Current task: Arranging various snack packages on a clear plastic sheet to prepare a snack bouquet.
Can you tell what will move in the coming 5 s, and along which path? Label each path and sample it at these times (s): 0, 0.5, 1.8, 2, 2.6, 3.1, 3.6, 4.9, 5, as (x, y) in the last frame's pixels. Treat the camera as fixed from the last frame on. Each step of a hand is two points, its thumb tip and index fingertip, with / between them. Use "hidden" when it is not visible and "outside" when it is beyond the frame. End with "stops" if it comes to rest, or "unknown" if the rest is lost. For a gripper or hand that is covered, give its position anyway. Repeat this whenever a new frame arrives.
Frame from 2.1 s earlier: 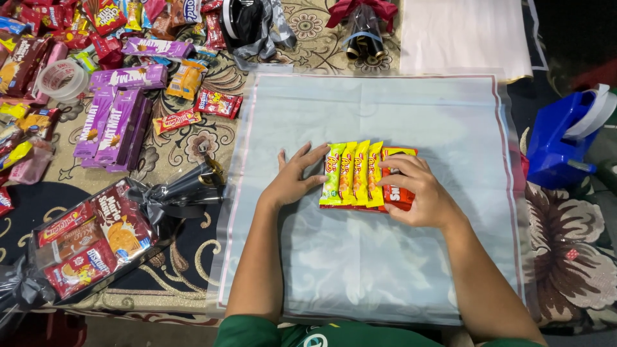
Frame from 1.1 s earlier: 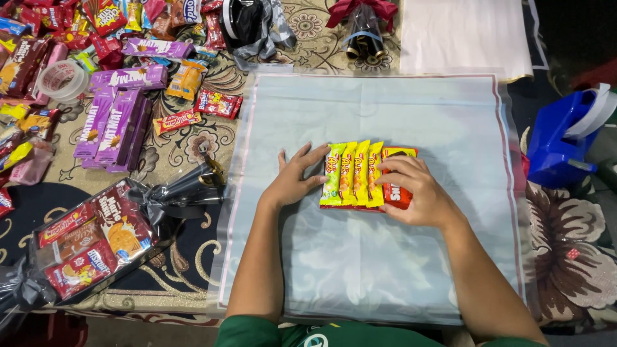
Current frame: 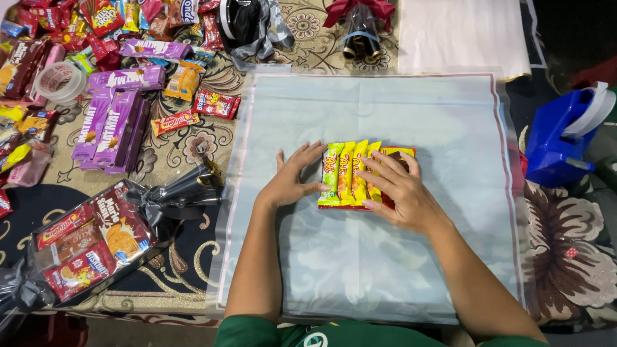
right hand: (363, 203)/(358, 174) (362, 205)/(359, 178) (400, 215)/(405, 145) (400, 215)/(406, 145) (369, 197)/(367, 169) (366, 200)/(364, 168) (360, 206)/(358, 173) (380, 187)/(376, 166) (381, 188)/(377, 167)

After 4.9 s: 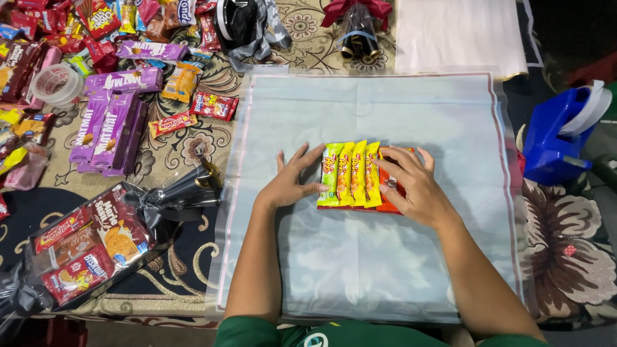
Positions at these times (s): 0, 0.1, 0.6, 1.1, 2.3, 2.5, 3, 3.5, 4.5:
left hand: (330, 191)/(324, 147) (330, 191)/(324, 147) (330, 192)/(324, 147) (329, 188)/(325, 146) (327, 178)/(324, 145) unknown
right hand: (379, 187)/(375, 165) (380, 187)/(376, 166) (386, 186)/(380, 172) (397, 182)/(386, 175) (392, 214)/(401, 142) (393, 216)/(401, 142) (393, 216)/(403, 143) (375, 206)/(384, 149) (367, 205)/(373, 152)

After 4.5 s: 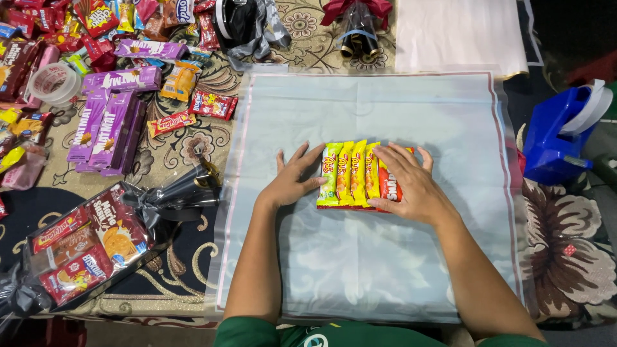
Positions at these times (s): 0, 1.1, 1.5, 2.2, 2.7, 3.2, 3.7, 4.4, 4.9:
left hand: (328, 182)/(325, 145) (324, 175)/(323, 144) (324, 176)/(326, 145) (323, 176)/(323, 144) (325, 175)/(324, 145) (326, 177)/(325, 145) (320, 165)/(315, 138) (317, 157)/(317, 139) (317, 157)/(318, 141)
right hand: (368, 204)/(374, 151) (399, 181)/(401, 149) (398, 187)/(403, 146) (400, 189)/(405, 147) (433, 149)/(427, 152) (413, 160)/(413, 147) (421, 157)/(423, 142) (424, 149)/(423, 139) (425, 149)/(425, 139)

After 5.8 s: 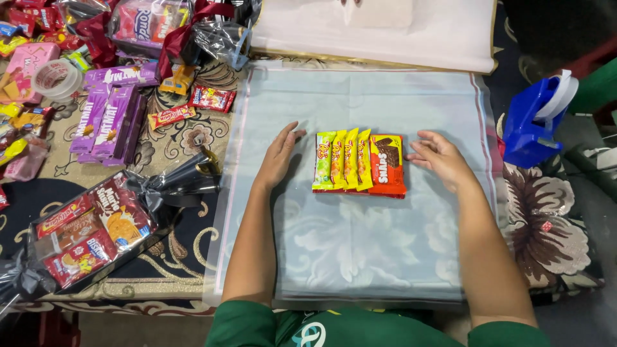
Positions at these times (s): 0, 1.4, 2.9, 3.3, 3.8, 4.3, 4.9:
translucent pale blue wrapping sheet: (357, 180) (357, 180) (357, 167) (359, 165) (359, 165) (361, 165) (360, 159)
left hand: (292, 132)/(297, 124) (313, 289)/(340, 271) (383, 278)/(385, 247) (386, 286)/(385, 245) (353, 255)/(337, 218) (347, 256)/(329, 214) (296, 233)/(296, 228)
right hand: (414, 143)/(419, 135) (417, 300)/(401, 252) (412, 229)/(417, 225) (396, 233)/(397, 219) (379, 252)/(379, 220) (399, 260)/(387, 236) (396, 233)/(394, 222)

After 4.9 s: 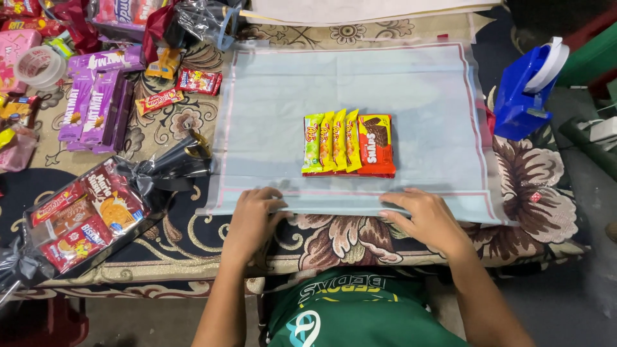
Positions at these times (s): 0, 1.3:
left hand: (287, 215)/(286, 209) (316, 204)/(314, 192)
right hand: (385, 211)/(383, 201) (389, 184)/(403, 181)

